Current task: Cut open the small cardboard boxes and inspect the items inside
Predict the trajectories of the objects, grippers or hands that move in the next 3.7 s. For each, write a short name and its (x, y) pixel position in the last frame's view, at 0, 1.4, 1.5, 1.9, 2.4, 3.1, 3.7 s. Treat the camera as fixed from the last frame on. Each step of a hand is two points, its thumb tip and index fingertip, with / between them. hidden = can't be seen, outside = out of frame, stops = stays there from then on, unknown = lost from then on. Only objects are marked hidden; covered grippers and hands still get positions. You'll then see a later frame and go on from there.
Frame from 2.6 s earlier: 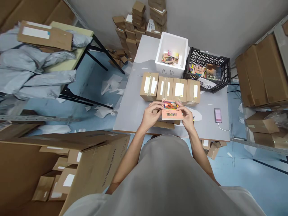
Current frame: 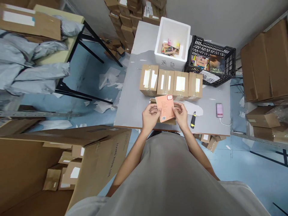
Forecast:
small pink printed product pack: (165, 108) (165, 109) (165, 107) (175, 46) stops
open small cardboard box: (165, 117) (165, 117) (165, 117) (165, 117) (165, 117) (163, 124) (209, 152)
left hand: (162, 108)/(158, 107) (160, 104)/(160, 103) (160, 102)/(160, 101) (157, 45)/(154, 39) (144, 107)/(144, 109) (151, 114)/(152, 117) (197, 134)/(191, 129)
right hand: (171, 106)/(173, 103) (170, 108)/(170, 105) (169, 107)/(170, 103) (181, 63)/(183, 59) (183, 111)/(183, 113) (179, 125)/(179, 124) (224, 161)/(218, 153)

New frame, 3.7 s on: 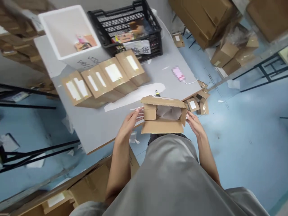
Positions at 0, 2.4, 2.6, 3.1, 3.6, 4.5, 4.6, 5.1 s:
open small cardboard box: (164, 116) (222, 113) stops
right hand: (185, 114)/(182, 111) (223, 102)/(220, 102) (207, 103)/(204, 102) (142, 151)/(144, 144) outside/(60, 204) (25, 175)/(54, 159) (39, 162)/(63, 150) (85, 116)/(90, 111)

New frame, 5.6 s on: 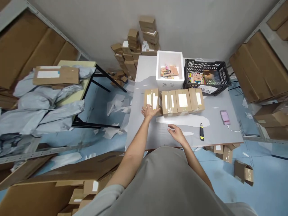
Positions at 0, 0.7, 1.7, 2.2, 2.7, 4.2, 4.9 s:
taped cardboard box with white labels: (152, 100) (144, 135) (161, 137) (161, 136) (160, 131) (159, 135) (160, 135)
left hand: (159, 109)/(151, 107) (140, 151)/(136, 144) (150, 133)/(148, 132) (146, 139)/(148, 143) (143, 137)/(147, 139) (146, 138)/(148, 137) (144, 139)/(149, 143)
right hand: (167, 129)/(166, 126) (164, 130)/(165, 129) (173, 130)/(174, 130) (177, 140)/(177, 140) (175, 137)/(175, 134) (171, 138)/(171, 136) (174, 141)/(172, 140)

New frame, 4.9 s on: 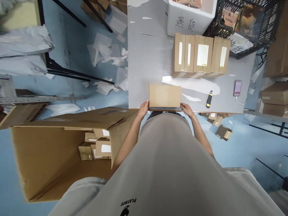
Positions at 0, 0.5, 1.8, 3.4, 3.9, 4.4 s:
taped cardboard box with white labels: (165, 97) (165, 92) (168, 93) (171, 95) (177, 96) (160, 96)
left hand: (148, 98)/(152, 102) (141, 91)/(148, 95) (148, 90)/(152, 93) (152, 92)/(152, 95) (164, 95)/(163, 97) (147, 93)/(145, 94)
right hand: (179, 105)/(177, 104) (182, 99)/(181, 97) (179, 96)/(180, 91) (185, 95)/(183, 95) (191, 96)/(191, 93) (174, 96)/(172, 96)

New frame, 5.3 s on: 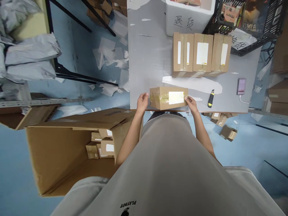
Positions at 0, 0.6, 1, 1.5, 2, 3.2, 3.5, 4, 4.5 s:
taped cardboard box with white labels: (169, 98) (172, 96) (166, 94) (164, 93) (163, 96) (156, 94) (164, 97) (161, 98) (161, 98)
left hand: (149, 92)/(149, 95) (162, 94)/(159, 95) (156, 91)/(154, 93) (153, 106)/(152, 100) (154, 104)/(152, 101) (142, 97)/(142, 96) (150, 99)/(148, 96) (160, 73)/(155, 66) (178, 69)/(173, 67)
right hand: (185, 96)/(184, 96) (181, 95)/(181, 94) (174, 94)/(174, 93) (171, 107)/(170, 107) (174, 87)/(176, 84) (161, 101)/(163, 97) (175, 101)/(176, 99) (212, 78)/(215, 77) (216, 69)/(216, 68)

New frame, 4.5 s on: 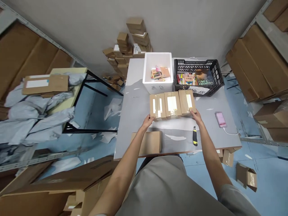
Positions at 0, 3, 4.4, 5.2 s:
taped cardboard box with white labels: (148, 143) (156, 139) (162, 138) (161, 138)
cardboard box with two narrow white strips: (158, 106) (138, 107) stops
cardboard box with wide white label: (172, 104) (152, 103) stops
cardboard box with one narrow white label: (187, 102) (166, 99) stops
black and yellow utility knife: (195, 136) (164, 139) (136, 147) (139, 146)
left hand: (156, 116)/(154, 115) (134, 141)/(136, 137) (142, 150)/(143, 139) (143, 148)/(143, 139)
right hand: (190, 110)/(193, 108) (168, 128)/(169, 131) (142, 146)/(147, 143) (142, 144)/(145, 143)

